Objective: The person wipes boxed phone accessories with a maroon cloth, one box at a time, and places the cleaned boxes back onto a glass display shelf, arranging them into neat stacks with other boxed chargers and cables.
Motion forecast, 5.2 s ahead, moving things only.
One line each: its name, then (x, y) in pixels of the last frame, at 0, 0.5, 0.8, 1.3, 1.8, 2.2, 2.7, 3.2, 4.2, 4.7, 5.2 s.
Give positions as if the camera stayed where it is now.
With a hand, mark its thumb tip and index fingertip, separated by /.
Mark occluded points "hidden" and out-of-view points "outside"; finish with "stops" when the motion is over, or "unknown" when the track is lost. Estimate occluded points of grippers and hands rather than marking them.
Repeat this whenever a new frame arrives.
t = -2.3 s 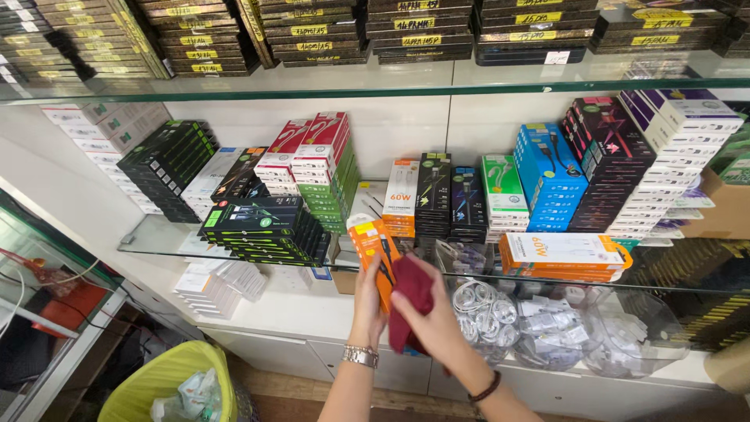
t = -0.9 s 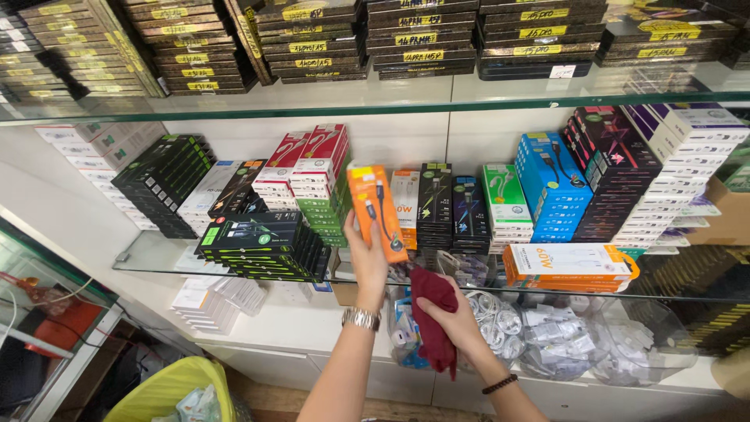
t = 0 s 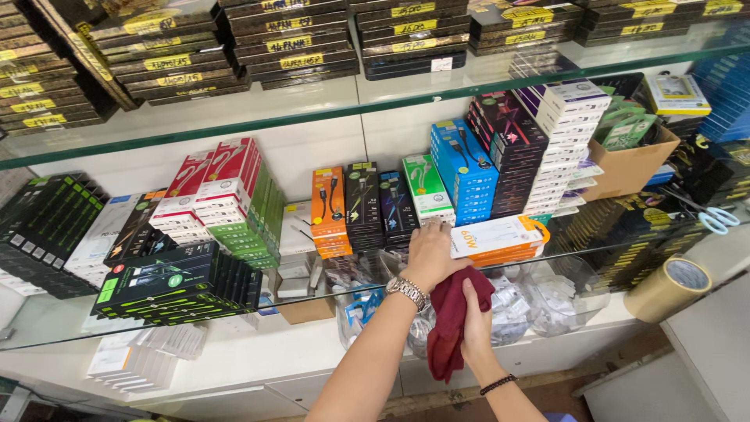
maroon cloth: (454, 319) (441, 320) (383, 320) (386, 278) (370, 318) (366, 317) (394, 316) (462, 315) (358, 311) (358, 308) (361, 346)
white and orange 60W box: (495, 237) (430, 254) (332, 299) (351, 321) (329, 306) (300, 228) (332, 188) (323, 191) stops
orange cable box: hidden (487, 238) (487, 238) (487, 238) (487, 238) (487, 238) (487, 238) (487, 238) (363, 343) (341, 339) (299, 320)
left hand: (470, 263)/(450, 230) (416, 326)/(398, 289) (325, 281)/(328, 268) (358, 310)/(356, 300) (322, 285)/(316, 277) (307, 248)/(288, 236) (333, 196)/(310, 195) (469, 266)/(450, 231) (337, 312)/(357, 298) (351, 331)/(344, 320) (271, 299)/(280, 291)
right hand: (469, 284)/(463, 277) (432, 285)/(431, 268) (352, 313)/(365, 270) (373, 255)/(373, 243) (351, 294)/(348, 281) (351, 299)/(353, 283) (385, 295)/(385, 287) (495, 282)/(485, 272) (347, 306)/(355, 269) (340, 283)/(340, 268) (327, 317)/(328, 302)

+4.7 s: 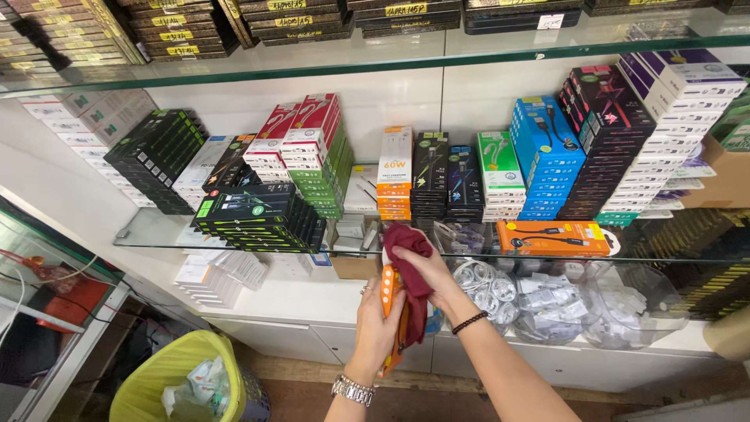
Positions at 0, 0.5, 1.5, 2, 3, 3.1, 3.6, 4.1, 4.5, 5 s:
maroon cloth: (410, 275) (407, 311) (450, 286) (516, 311) (409, 283) (416, 268) (424, 276) (411, 281) (427, 311) (435, 298)
orange cable box: (390, 299) (355, 273) (400, 151) (393, 147) (393, 147) (393, 147) (393, 147) (393, 147) hidden hidden
orange cable box: (555, 238) (555, 238) (555, 238) (565, 241) (403, 297) (410, 307) (392, 285) (374, 222) (386, 137) (397, 145)
left hand: (400, 295)/(395, 283) (333, 249)/(341, 244) (408, 164)/(383, 141) (529, 264)/(519, 223) (374, 269)/(408, 265) (395, 275)/(415, 274) (403, 285)/(400, 269) (368, 248)/(371, 242) (377, 144)/(360, 137) (421, 171)/(378, 143)
right hand: (397, 247)/(398, 234) (380, 277)/(382, 264) (447, 260)/(454, 248) (555, 293)/(545, 285) (396, 290)/(402, 254) (409, 263)/(418, 234) (410, 243)/(406, 235) (397, 256)/(396, 248) (414, 276)/(416, 273) (425, 270)/(427, 266)

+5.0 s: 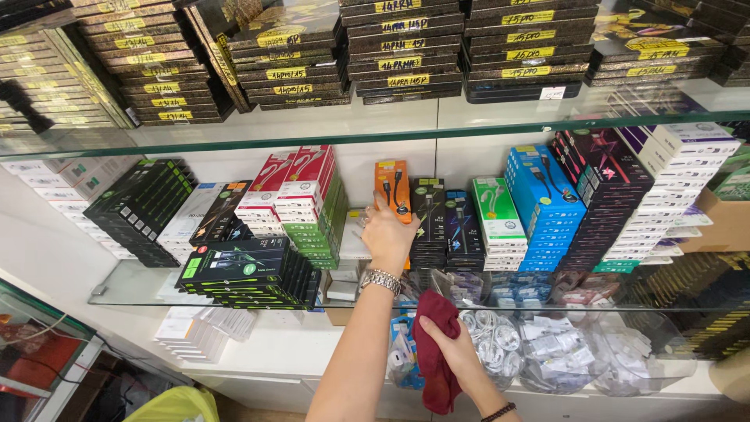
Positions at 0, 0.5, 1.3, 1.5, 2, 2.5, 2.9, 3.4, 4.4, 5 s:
maroon cloth: (436, 349) (430, 344) (366, 319) (377, 329) (433, 311) (411, 375) (399, 344) (393, 309) (411, 318) (412, 312)
black and green cable box: (234, 261) (234, 261) (310, 308) (373, 316) (409, 332) (356, 300) (349, 267) (341, 229) stops
black and green cable box: hidden hidden (236, 266) (236, 266) (236, 266) (236, 266) (236, 266) (236, 266) (218, 272) (189, 268)
left hand: (417, 216)/(372, 189) (320, 271)/(269, 271) (315, 317)/(307, 295) (358, 322)/(367, 304) (408, 349)/(398, 316) (360, 308)/(333, 292) (355, 301)/(333, 277) (353, 283)/(339, 259) (282, 271)/(231, 274) (203, 263)/(171, 276)
right hand: (425, 320)/(426, 314) (420, 312)/(418, 308) (359, 322)/(366, 280) (365, 330)/(360, 291) (419, 275)/(422, 257) (389, 340)/(389, 335) (381, 303)/(380, 299) (380, 277)/(390, 266) (399, 273)/(398, 281) (397, 268)/(398, 273)

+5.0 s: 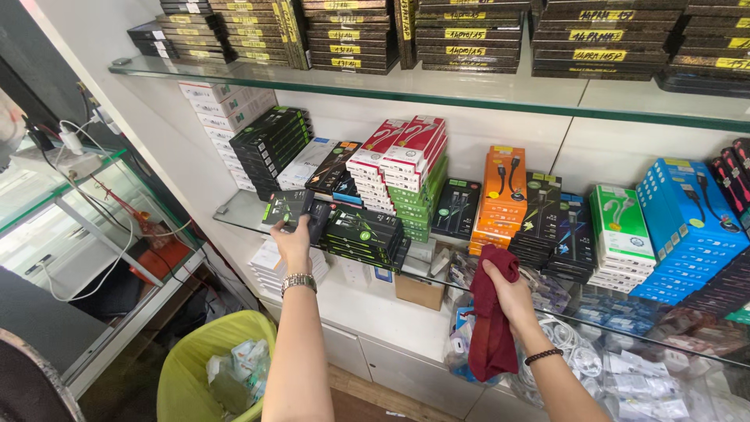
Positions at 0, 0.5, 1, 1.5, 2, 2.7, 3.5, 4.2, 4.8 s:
maroon cloth: (493, 312) (495, 311) (423, 291) (457, 285) (511, 301) (503, 330) (486, 329) (503, 331) (492, 310)
black and green cable box: (293, 213) (287, 215) (359, 213) (357, 211) (475, 290) (457, 249) (451, 231) (461, 196) (460, 204)
left hand: (307, 212)/(279, 217) (313, 219)/(267, 228) (379, 220)/(334, 225) (351, 222)/(342, 223) (470, 261)/(483, 267) (444, 235)/(460, 241) (443, 271)/(421, 245) (470, 259)/(468, 221) (364, 250)/(338, 255)
right hand: (488, 263)/(485, 269) (490, 263)/(489, 267) (427, 247)/(419, 248) (471, 241)/(462, 235) (507, 253)/(537, 221) (487, 287)/(485, 274) (480, 292)/(476, 287) (495, 286)/(489, 287) (498, 263)/(489, 261)

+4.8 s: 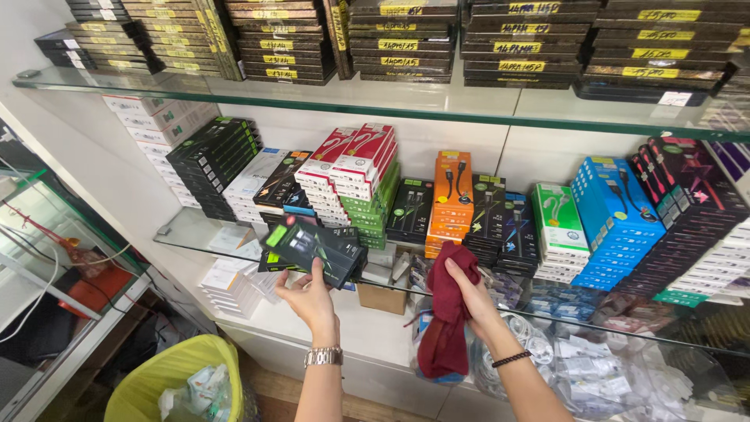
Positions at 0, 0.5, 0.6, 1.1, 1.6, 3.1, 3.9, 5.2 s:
maroon cloth: (449, 309) (439, 289) (465, 288) (534, 288) (514, 286) (468, 324) (439, 297) (449, 331)
black and green cable box: (313, 250) (443, 247) (468, 258) (507, 279) (499, 247) (413, 202) (424, 192) (424, 192)
black and green cable box: (279, 261) (279, 261) (279, 261) (279, 261) (279, 261) (279, 261) (401, 273) (413, 239)
left hand: (320, 261)/(293, 268) (402, 243)/(447, 242) (428, 247)/(463, 254) (509, 292)/(491, 282) (484, 248)/(481, 242) (406, 237)/(416, 249) (375, 268)/(374, 257) (407, 265)/(388, 252)
right hand: (450, 263)/(443, 261) (428, 295)/(432, 244) (453, 280)/(468, 229) (536, 239)/(537, 228) (511, 253)/(518, 241) (466, 285)/(469, 274) (433, 299)/(449, 258) (435, 301)/(438, 282)

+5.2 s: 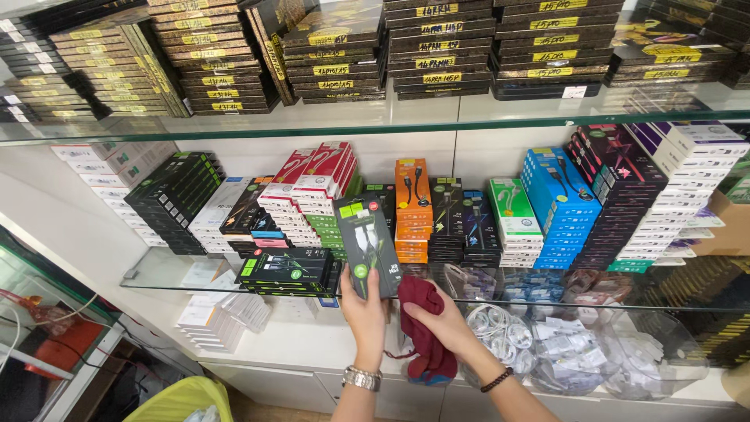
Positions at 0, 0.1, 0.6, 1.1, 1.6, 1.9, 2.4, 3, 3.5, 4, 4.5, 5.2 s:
maroon cloth: (424, 328) (423, 330) (436, 331) (440, 325) (435, 307) (430, 305) (458, 290) (418, 323) (434, 330) (434, 327) (428, 305) (441, 297)
black and green cable box: (368, 244) (367, 236) (377, 206) (376, 205) (376, 205) (376, 205) (376, 205) hidden hidden hidden hidden hidden
black and green cable box: (285, 268) (285, 268) (285, 268) (285, 267) (336, 290) (420, 311) (434, 296) (371, 232) (372, 199) stops
black and green cable box: hidden hidden hidden hidden (286, 272) (286, 272) (286, 272) (286, 272) (286, 272) (287, 270) (300, 300) (417, 305)
left hand: (375, 271)/(357, 261) (369, 256)/(353, 249) (373, 241)/(386, 254) (307, 271)/(267, 288) (328, 298)/(317, 289) (395, 287)/(419, 278) (441, 306)/(431, 294) (374, 275)/(357, 263) (392, 264)/(381, 234) (307, 267)/(252, 291) (304, 306)/(292, 304) (427, 311)/(417, 302)
right hand: (408, 301)/(409, 283) (405, 300)/(405, 286) (422, 293)/(423, 284) (427, 289)/(427, 283) (431, 276)/(431, 261) (418, 302)/(422, 262) (451, 256)/(447, 247) (404, 303)/(407, 283) (421, 304)/(421, 294) (420, 296)/(420, 289) (421, 271)/(422, 261) (428, 261)/(436, 238)

